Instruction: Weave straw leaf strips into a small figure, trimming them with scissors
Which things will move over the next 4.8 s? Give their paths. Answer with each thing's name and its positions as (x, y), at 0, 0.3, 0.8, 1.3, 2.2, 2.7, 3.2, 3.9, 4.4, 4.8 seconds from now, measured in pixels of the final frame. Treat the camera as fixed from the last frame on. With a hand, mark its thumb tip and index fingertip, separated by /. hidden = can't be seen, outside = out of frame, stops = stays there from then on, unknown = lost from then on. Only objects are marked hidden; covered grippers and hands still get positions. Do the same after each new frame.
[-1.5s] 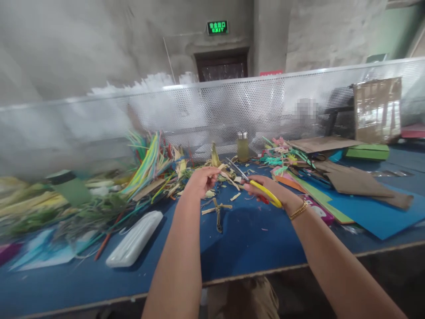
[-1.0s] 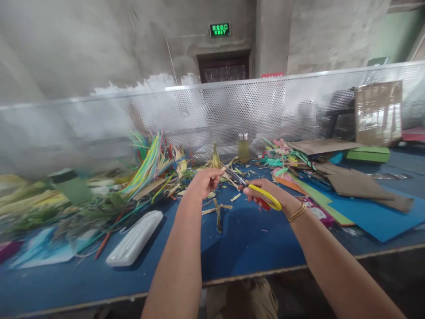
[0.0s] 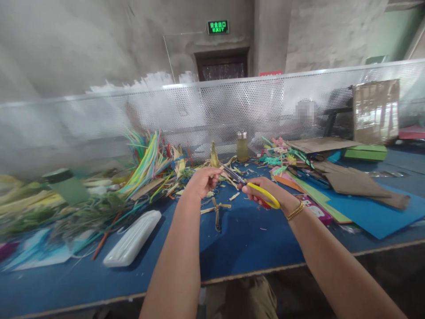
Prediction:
red and yellow handled scissors: (250, 187) (250, 185) (252, 174) (262, 172) (254, 174) (256, 175) (263, 172) (256, 176) (268, 194) (269, 194)
small folded straw leaf strip: (221, 169) (221, 168) (237, 173) (243, 172) (232, 167) (242, 175) (242, 170) (242, 170) (237, 172) (237, 171)
left hand: (223, 173)/(219, 174) (222, 172)/(218, 173) (240, 170)/(240, 171) (245, 172)/(242, 173) (234, 168)/(231, 170) (247, 176)/(244, 179) (248, 174)/(244, 174) (243, 168)/(241, 167) (239, 173)/(238, 172) (241, 176)/(241, 175)
right hand: (242, 189)/(250, 197) (241, 189)/(245, 192) (240, 180)/(244, 170) (251, 171)/(255, 164) (245, 179)/(246, 170) (244, 179)/(248, 168) (250, 175)/(255, 166) (243, 178)/(247, 170) (262, 202)/(260, 187) (264, 202)/(260, 187)

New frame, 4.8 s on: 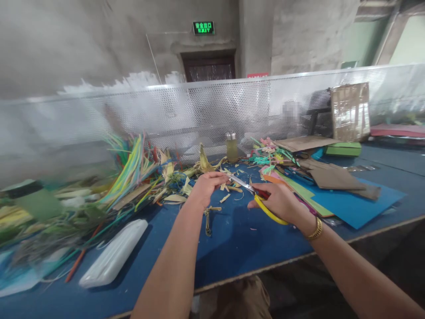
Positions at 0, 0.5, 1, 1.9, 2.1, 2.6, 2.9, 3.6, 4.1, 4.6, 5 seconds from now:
red and yellow handled scissors: (257, 195) (257, 195) (259, 189) (253, 194) (252, 196) (269, 196) stops
small folded straw leaf strip: (226, 174) (226, 175) (227, 178) (206, 165) (229, 174) (216, 172) (219, 176) (219, 183) (218, 187) (218, 175) (219, 173)
cross-shaped woven straw figure: (208, 217) (208, 217) (208, 217) (208, 217) (208, 217) (208, 217) (208, 217) (208, 217) (209, 216) (209, 188) (213, 179)
left hand: (230, 178)/(230, 177) (229, 180)/(228, 179) (230, 178)/(228, 176) (209, 166)/(206, 165) (231, 175)/(228, 175) (221, 172)/(215, 170) (223, 178)/(218, 177) (224, 193)/(219, 184) (208, 212)/(197, 216) (219, 189)/(209, 184) (223, 181)/(220, 175)
right hand: (253, 203)/(249, 188) (252, 205)/(249, 193) (250, 195)/(252, 191) (260, 195)/(259, 193) (253, 192)/(258, 191) (216, 175)/(217, 175) (220, 173)/(223, 176) (222, 188)/(223, 189) (221, 188)/(223, 192) (223, 174)/(222, 177) (223, 172)/(223, 175)

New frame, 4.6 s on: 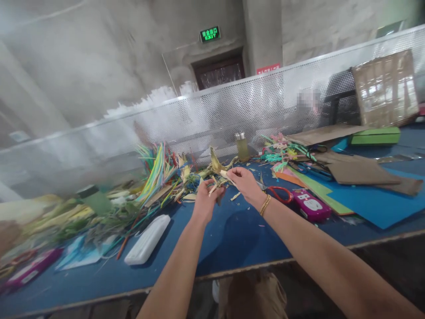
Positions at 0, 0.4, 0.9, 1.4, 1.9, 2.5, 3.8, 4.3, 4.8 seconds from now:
cross-shaped woven straw figure: (215, 186) (217, 178) (215, 180) (215, 180) (213, 182) (214, 183) (219, 187) stops
left hand: (225, 187)/(217, 183) (227, 179)/(226, 174) (225, 181)/(226, 181) (224, 180)/(222, 180) (223, 180)/(222, 180) (223, 181)/(219, 182) (227, 184)/(222, 183) (227, 184)/(222, 183) (229, 185)/(225, 187)
right hand: (228, 173)/(228, 176) (227, 171)/(228, 174) (224, 176)/(226, 178) (224, 177)/(224, 178) (225, 178)/(226, 176) (225, 180)/(224, 176) (227, 184)/(228, 182) (227, 184)/(228, 182) (227, 182)/(229, 185)

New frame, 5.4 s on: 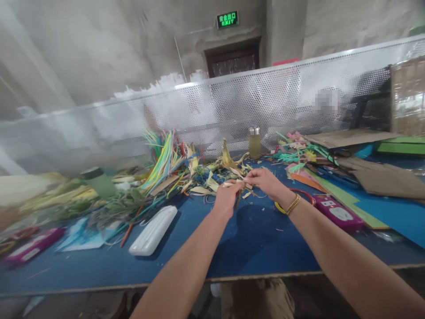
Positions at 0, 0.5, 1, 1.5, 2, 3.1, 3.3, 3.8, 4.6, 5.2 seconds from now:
cross-shaped woven straw figure: (236, 185) (246, 189) (192, 171) (174, 169) (181, 172) (222, 180) (221, 179) (209, 176) (224, 181) (229, 185)
thin dark tying string: hidden hidden (212, 198) (212, 198) (212, 198) (237, 159) (243, 159) (249, 159) (247, 162) (241, 174)
left hand: (246, 184)/(240, 187) (249, 187)/(246, 189) (190, 169)/(188, 170) (168, 167)/(166, 165) (178, 168)/(177, 169) (223, 176)/(222, 174) (221, 175)/(219, 173) (206, 172)/(208, 170) (224, 178)/(224, 176) (230, 181)/(229, 181)
right hand: (244, 180)/(247, 185) (245, 173)/(247, 177) (240, 174)/(243, 178) (233, 183)/(232, 175) (219, 192)/(220, 191) (238, 156)/(241, 159) (246, 154)/(251, 158) (251, 154)/(255, 158) (254, 152)/(253, 161) (241, 178)/(243, 180)

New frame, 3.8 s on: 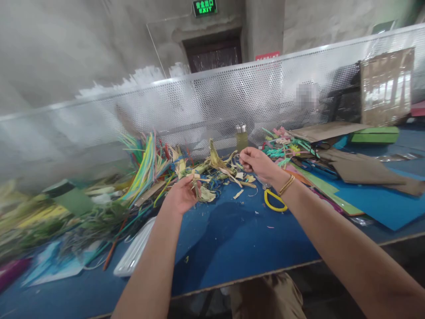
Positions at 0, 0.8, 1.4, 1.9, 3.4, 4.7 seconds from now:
cross-shaped woven straw figure: (197, 182) (214, 186) (219, 188) (218, 189) (213, 185) (217, 187)
thin dark tying string: (237, 162) (235, 164) (230, 177) (228, 178) (226, 181) (223, 184)
left hand: (194, 178)/(196, 176) (213, 182)/(213, 180) (219, 185)/(218, 184) (219, 184)/(217, 184) (220, 182)/(214, 184) (225, 187)/(222, 188)
right hand: (238, 156)/(243, 160) (242, 153)/(241, 162) (230, 180)/(233, 182) (230, 178)/(231, 180) (228, 181)/(231, 184) (225, 183)/(227, 186)

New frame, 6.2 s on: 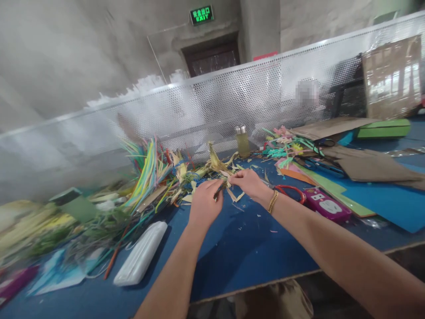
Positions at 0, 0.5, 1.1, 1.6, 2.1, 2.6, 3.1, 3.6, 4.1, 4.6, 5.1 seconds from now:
cross-shaped woven straw figure: (224, 185) (227, 190) (231, 205) (234, 205) (233, 205) (233, 206) (231, 207) (233, 208) stops
thin dark tying string: (227, 181) (226, 186) (234, 199) (232, 198) (231, 196) (230, 197) (231, 200) stops
left hand: (221, 191)/(227, 181) (227, 192)/(227, 196) (234, 202)/(233, 200) (234, 205)/(232, 200) (235, 199)/(231, 201) (234, 201)/(231, 200) (235, 201)/(227, 201) (233, 204)/(231, 202) (231, 202)/(234, 204) stops
right hand: (229, 182)/(231, 186) (228, 185)/(229, 189) (240, 203)/(237, 202) (238, 198)/(239, 201) (234, 194)/(234, 195) (234, 198)/(231, 195) (236, 201)/(235, 202) (236, 199)/(233, 199) (236, 201)/(232, 200) (237, 199)/(232, 195) (238, 197)/(236, 199)

